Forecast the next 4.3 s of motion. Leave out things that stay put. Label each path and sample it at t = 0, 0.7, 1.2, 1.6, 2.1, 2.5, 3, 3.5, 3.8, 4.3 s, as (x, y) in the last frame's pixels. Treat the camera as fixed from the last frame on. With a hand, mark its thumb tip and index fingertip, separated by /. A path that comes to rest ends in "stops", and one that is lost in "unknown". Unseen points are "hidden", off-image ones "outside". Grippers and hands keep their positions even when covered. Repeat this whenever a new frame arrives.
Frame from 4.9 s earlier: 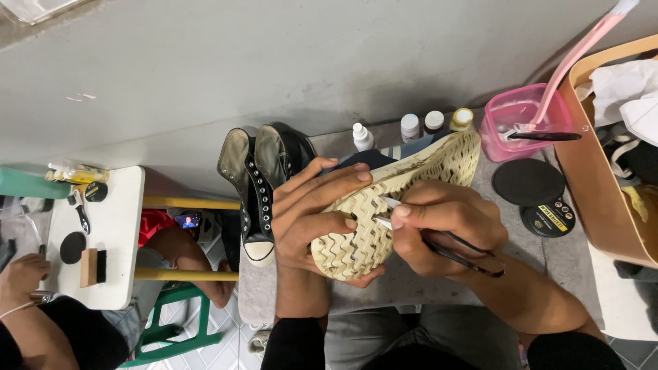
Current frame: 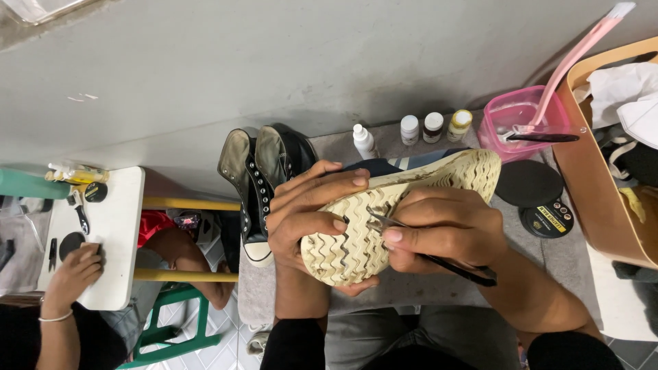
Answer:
blue sneaker with cream sole: (399, 203) (399, 202) (403, 203) (402, 206) (400, 204) (404, 209) (401, 208) (399, 211) (396, 212) (382, 211)
black-handled thread snips: (432, 250) (432, 248) (437, 247) (441, 247) (439, 245) (446, 246) (439, 249) (476, 268) (438, 246) (426, 226)
left hand: (342, 269)/(351, 236) (338, 272)/(348, 239) (343, 268)/(351, 234) (344, 276)/(350, 236) (345, 273)/(351, 233) (343, 270)/(353, 233) (342, 271)/(350, 234) (375, 284)/(342, 221) (373, 283)/(344, 217) (362, 276)/(321, 209)
right hand: (385, 232)/(382, 236) (384, 228)/(380, 234) (388, 228)/(383, 233) (393, 226)/(387, 231) (391, 223)/(386, 230) (395, 223)/(390, 232) (389, 228)/(384, 237) (432, 261)/(406, 243) (377, 257)/(394, 234) (387, 241)/(401, 216)

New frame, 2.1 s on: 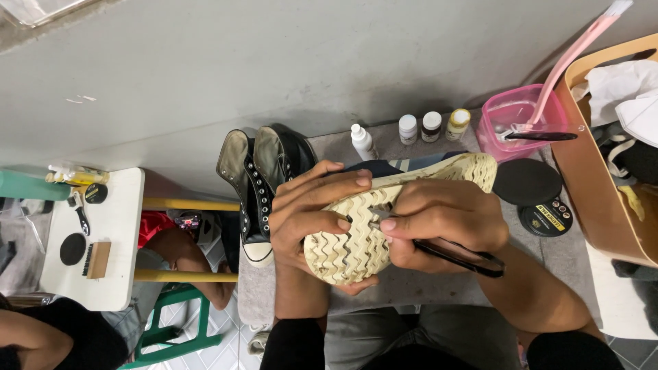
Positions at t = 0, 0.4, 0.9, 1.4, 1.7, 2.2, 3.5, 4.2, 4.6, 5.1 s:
blue sneaker with cream sole: (398, 203) (401, 209) (399, 208) (397, 211) (394, 212) (380, 210) (363, 202) (366, 200) (381, 203) (388, 194)
black-handled thread snips: (437, 245) (444, 246) (437, 249) (474, 267) (436, 245) (424, 226) (419, 204) (402, 234) (430, 245) (429, 251)
left hand: (343, 272)/(349, 233) (341, 269)/(351, 233) (340, 271)/(348, 234) (373, 284)/(340, 221) (372, 283)/(342, 217) (360, 276)/(319, 209) (342, 274)/(302, 206) (344, 275)/(314, 204) (359, 287)/(327, 222) (330, 255)/(335, 236)
right hand: (389, 223)/(384, 230) (393, 223)/(388, 232) (387, 228)/(382, 236) (429, 261)/(404, 242) (375, 257)/(392, 234) (386, 241)/(399, 215) (403, 242)/(391, 184) (378, 242)/(373, 219) (389, 233)/(398, 242) (388, 238)/(397, 249)

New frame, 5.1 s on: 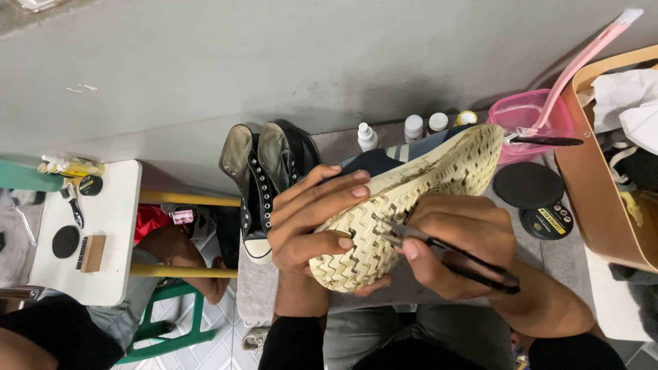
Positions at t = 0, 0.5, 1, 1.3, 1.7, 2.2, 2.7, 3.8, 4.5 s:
black-handled thread snips: (445, 253) (447, 251) (443, 248) (439, 240) (436, 243) (436, 238) (433, 247) (431, 239) (432, 240)
left hand: (345, 255)/(350, 236) (342, 244)/(349, 236) (369, 263)/(350, 238) (345, 266)/(362, 239) (338, 265)/(350, 241) (343, 256)/(351, 236) (349, 267)/(341, 236) (355, 272)/(345, 238) (354, 269)/(345, 239)
right hand: (405, 239)/(411, 249) (403, 239)/(413, 247) (402, 232)/(408, 243) (405, 214)/(404, 234) (399, 222)/(397, 239) (399, 215)/(396, 231) (400, 222)/(394, 234) stops

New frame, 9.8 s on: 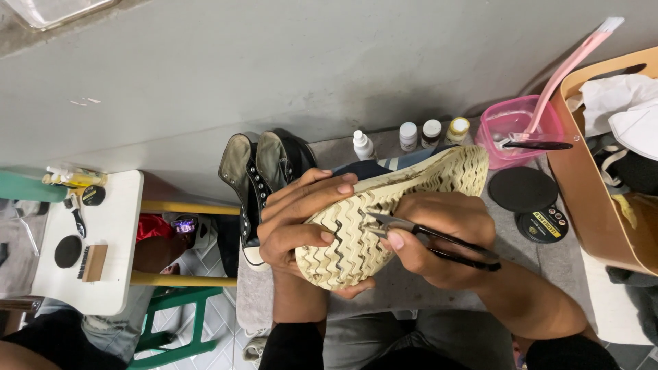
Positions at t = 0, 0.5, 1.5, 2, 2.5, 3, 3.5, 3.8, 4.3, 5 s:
right hand: (389, 227)/(393, 249) (381, 232)/(398, 253) (383, 234)/(394, 251) (384, 235)/(398, 252) (383, 232)/(395, 253) (383, 231)/(392, 249) (388, 231)/(406, 252) (382, 227)/(402, 250) (385, 222)/(403, 248) (388, 245)/(404, 258)

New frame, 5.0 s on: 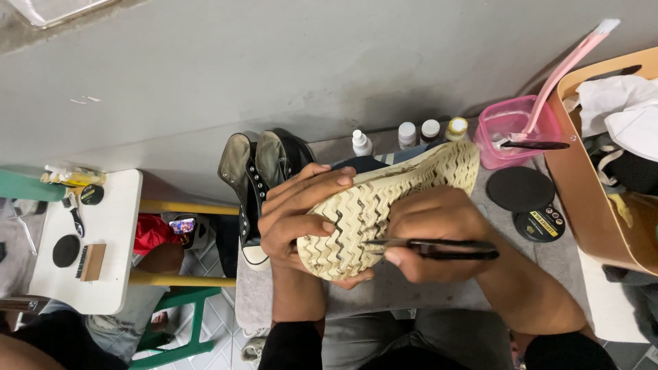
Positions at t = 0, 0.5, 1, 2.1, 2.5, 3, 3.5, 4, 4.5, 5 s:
blue sneaker with cream sole: (388, 199) (383, 226) (382, 253) (375, 225) (384, 234) (451, 253) (457, 253) (397, 240) (401, 239) (382, 169)
black-handled thread snips: (432, 248) (415, 271) (492, 294) (542, 330) (535, 320) (564, 303) (571, 301) (545, 283) (499, 266) (503, 209)
left hand: (340, 272)/(334, 235) (367, 294)/(326, 239) (365, 316)/(320, 262) (375, 292)/(313, 257) (328, 300)/(338, 239) (392, 274)/(369, 234) (477, 331)/(448, 305) (387, 267)/(372, 244) (446, 232)/(423, 189) (352, 175)/(361, 135)
right hand: (386, 242)/(402, 255) (380, 256)/(388, 251) (488, 289)/(449, 258) (545, 316)/(499, 300) (518, 310)/(508, 288) (556, 304)/(555, 297) (561, 294)/(554, 290) (543, 288)/(549, 260) (492, 255)/(492, 251) (488, 204)/(511, 187)

